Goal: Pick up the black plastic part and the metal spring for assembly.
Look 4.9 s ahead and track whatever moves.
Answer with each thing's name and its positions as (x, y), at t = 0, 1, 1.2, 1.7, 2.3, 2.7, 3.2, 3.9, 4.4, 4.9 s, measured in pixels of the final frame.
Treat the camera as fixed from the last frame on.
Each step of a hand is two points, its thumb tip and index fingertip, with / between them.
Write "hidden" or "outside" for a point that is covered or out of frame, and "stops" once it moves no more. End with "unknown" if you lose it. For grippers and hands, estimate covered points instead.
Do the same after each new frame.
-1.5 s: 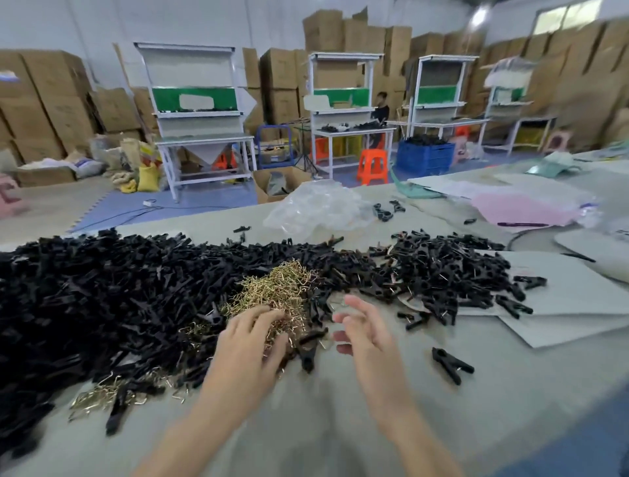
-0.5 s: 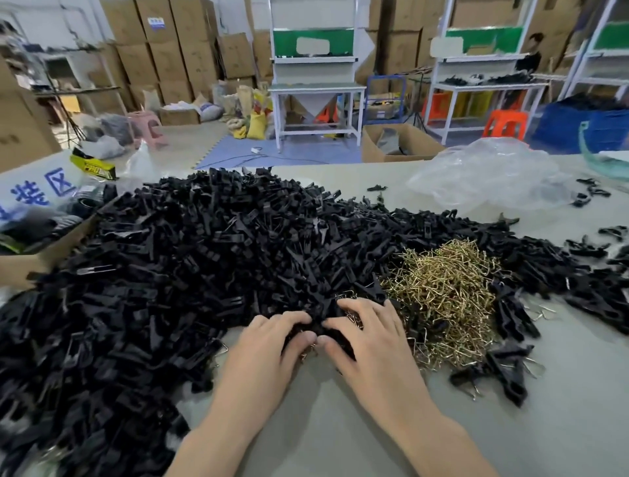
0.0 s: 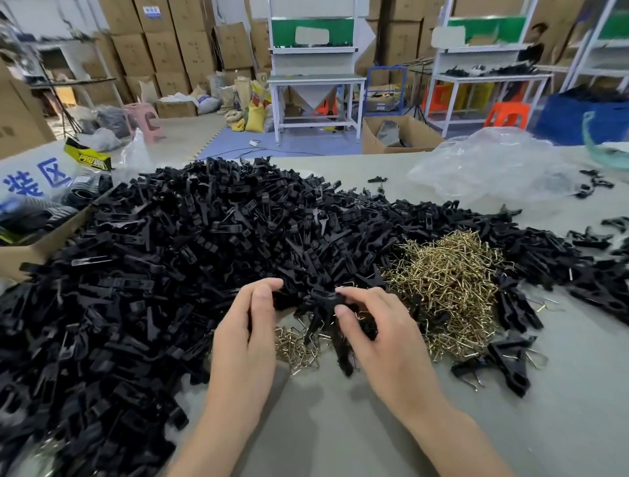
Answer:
black plastic clip half: (339, 301) (341, 309) (341, 312) (337, 315) (344, 312) (371, 294) (369, 295) (341, 323) (340, 322) (353, 304)
black plastic clip half: hidden (300, 297) (306, 304) (328, 313) (332, 307) (365, 288) (361, 289) (327, 321) (324, 321) (341, 296)
brass wire spring: hidden hidden hidden hidden hidden (299, 340) (289, 313) (307, 307) (304, 317) (304, 317)
left hand: (261, 291)/(280, 281) (303, 310)/(313, 278) (305, 316)/(315, 280) (320, 322)/(328, 307) (301, 315)/(310, 303) (313, 344)/(313, 335) (280, 306)/(287, 310) (301, 312)/(307, 320) (305, 327)/(314, 316) (305, 314)/(312, 319)
right hand: (342, 306)/(336, 290) (347, 306)/(336, 287) (344, 310)/(333, 286) (340, 313)/(327, 296) (351, 306)/(342, 292) (382, 287)/(370, 279) (378, 289)/(365, 281) (346, 306)/(330, 296) (345, 305)/(326, 299) (366, 297)/(348, 283)

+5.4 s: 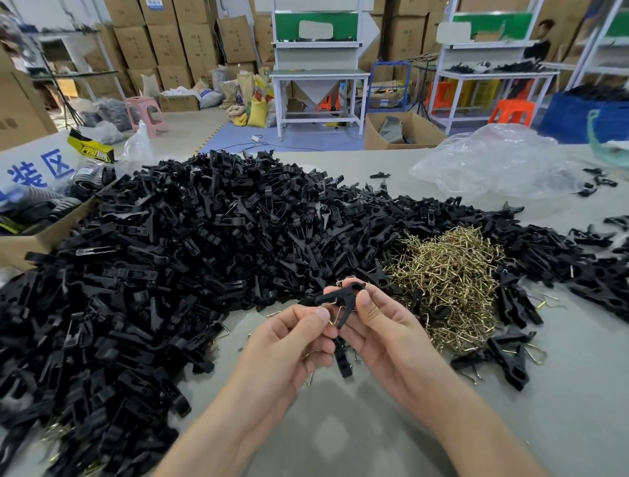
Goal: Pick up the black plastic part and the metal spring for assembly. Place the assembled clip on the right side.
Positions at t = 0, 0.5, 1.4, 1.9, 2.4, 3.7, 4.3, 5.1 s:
black plastic clip half: (348, 303) (349, 306) (343, 309) (343, 320) hidden (362, 314) hidden hidden
black plastic clip half: (333, 296) (334, 304) (331, 309) hidden hidden (354, 313) hidden hidden
left hand: (328, 316)/(334, 328) (343, 326)/(347, 328) (344, 321)/(356, 299) (352, 323)/(364, 301) (335, 321)/(376, 323) (338, 321)/(348, 322) (515, 325)/(535, 313) (311, 309)/(308, 292)
right hand: (357, 295)/(333, 283) (353, 294)/(332, 281) (345, 301)/(315, 300) (347, 313)/(312, 332) (326, 332)/(300, 336) (338, 334)/(358, 284) (610, 285)/outside (328, 309)/(330, 286)

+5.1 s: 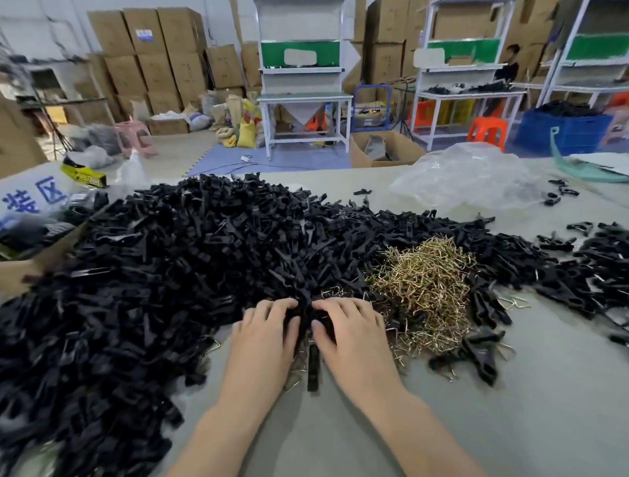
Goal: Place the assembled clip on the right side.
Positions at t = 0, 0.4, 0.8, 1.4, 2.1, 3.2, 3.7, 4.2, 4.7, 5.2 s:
black plastic clip half: hidden (298, 310) (286, 289) (290, 304) (305, 303) (303, 316) (255, 291) (269, 296) (306, 310) (308, 309)
black plastic clip half: hidden (314, 317) (313, 307) (327, 304) (317, 301) (313, 324) (257, 281) (271, 285) (310, 298) (312, 296)
brass wire spring: hidden hidden hidden hidden hidden hidden hidden (292, 339) (319, 305) (320, 303)
left hand: (296, 320)/(294, 304) (301, 313)/(297, 307) (288, 299)/(289, 296) (301, 309)/(305, 289) (300, 314)/(305, 297) (307, 323)/(312, 294) (240, 290)/(244, 276) (258, 294)/(264, 280) (294, 310)/(298, 290) (299, 311)/(304, 291)
right hand: (312, 319)/(314, 298) (305, 330)/(308, 306) (312, 320)/(302, 299) (325, 308)/(316, 294) (314, 314)/(313, 278) (321, 318)/(308, 311) (286, 370)/(291, 358) (295, 334)/(289, 336) (329, 300)/(328, 285) (328, 302)/(331, 291)

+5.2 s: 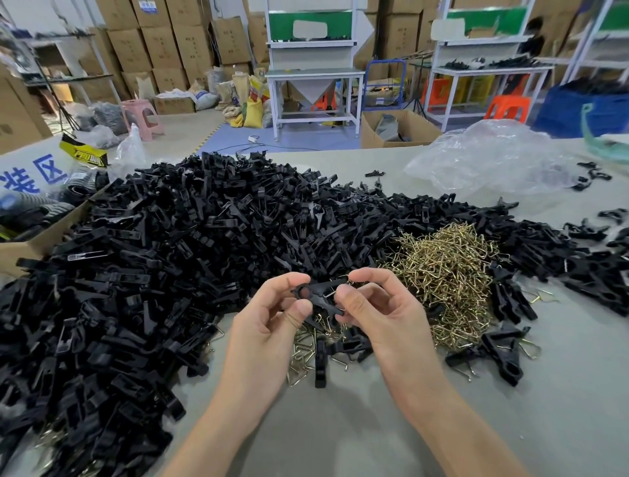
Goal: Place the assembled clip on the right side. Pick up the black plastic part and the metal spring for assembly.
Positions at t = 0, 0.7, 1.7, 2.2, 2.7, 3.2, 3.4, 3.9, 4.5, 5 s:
black plastic clip half: (318, 300) (318, 301) (331, 324) (332, 323) (340, 314) (318, 300) (322, 303) (624, 222) hidden hidden
black plastic clip half: (322, 286) (322, 286) (352, 314) (357, 309) (362, 299) (324, 289) (330, 291) (620, 216) hidden hidden
left hand: (308, 302)/(314, 280) (307, 303)/(312, 283) (328, 318)/(352, 305) (341, 331)/(357, 318) (341, 317)/(364, 309) (325, 310)/(325, 292) (328, 314)/(329, 293) (540, 263)/(509, 202) (303, 332)/(297, 293) (299, 304)/(283, 275)
right hand: (340, 293)/(343, 281) (349, 291)/(350, 278) (328, 313)/(305, 278) (329, 310)/(305, 308) (338, 298)/(316, 295) (332, 299)/(314, 288) (336, 300)/(320, 289) outside/(625, 234) (347, 304)/(338, 268) (325, 316)/(325, 300)

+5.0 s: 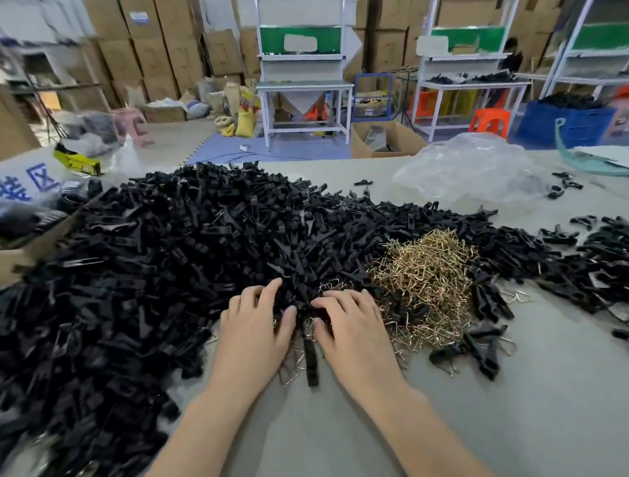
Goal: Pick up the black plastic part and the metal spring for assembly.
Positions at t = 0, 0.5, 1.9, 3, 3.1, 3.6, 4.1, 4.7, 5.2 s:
black plastic clip half: hidden (292, 308) (305, 286) (255, 289) (252, 288) (263, 287) (271, 290) (305, 298) (310, 302)
black plastic clip half: hidden (305, 303) (317, 285) (258, 281) (255, 281) (265, 278) (275, 280) (307, 285) (313, 289)
brass wire spring: hidden hidden hidden hidden hidden (287, 350) (299, 324) (322, 289) (322, 295)
left hand: (291, 308)/(275, 280) (291, 315)/(297, 297) (302, 298)/(302, 273) (241, 280)/(247, 268) (233, 279)/(239, 265) (249, 281)/(254, 267) (257, 285)/(263, 269) (295, 300)/(295, 278) (301, 305)/(303, 283)
right hand: (316, 319)/(316, 304) (301, 315)/(301, 313) (312, 304)/(317, 266) (309, 314)/(300, 310) (284, 351)/(285, 343) (283, 346)/(289, 345) (306, 322)/(290, 315) (326, 291)/(318, 288) (325, 295)/(316, 294)

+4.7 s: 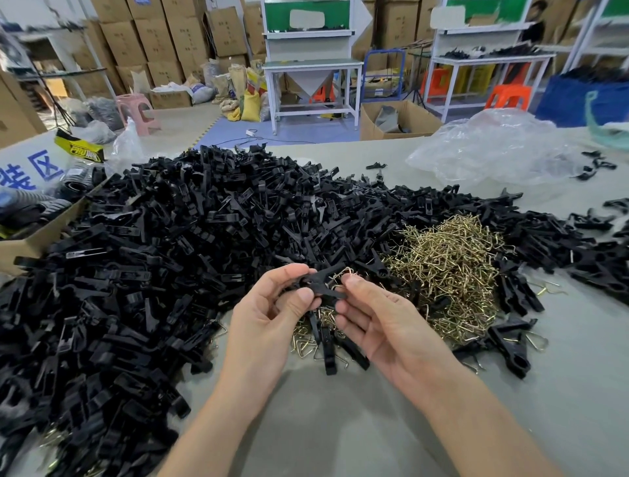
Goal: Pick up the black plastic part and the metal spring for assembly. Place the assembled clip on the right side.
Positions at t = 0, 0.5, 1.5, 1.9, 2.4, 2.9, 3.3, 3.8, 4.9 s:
black plastic clip half: (320, 290) (326, 294) (345, 307) (351, 307) (355, 304) (313, 294) (327, 298) (344, 316) hidden
black plastic clip half: (322, 275) (329, 280) (344, 293) (346, 298) (351, 299) (309, 281) (332, 285) (345, 304) hidden
left hand: (309, 293)/(309, 268) (316, 298)/(318, 274) (337, 310)/(348, 286) (351, 314)/(361, 292) (367, 321)/(368, 292) (320, 301)/(320, 276) (328, 316)/(330, 290) (353, 333)/(340, 313) (337, 333)/(335, 301)
right hand: (344, 282)/(334, 280) (342, 287)/(332, 285) (340, 289)/(302, 272) (349, 284)/(317, 286) (347, 284)/(327, 288) (337, 279)/(311, 279) (336, 291)/(322, 297) (353, 303)/(344, 312) (397, 319)/(384, 287)

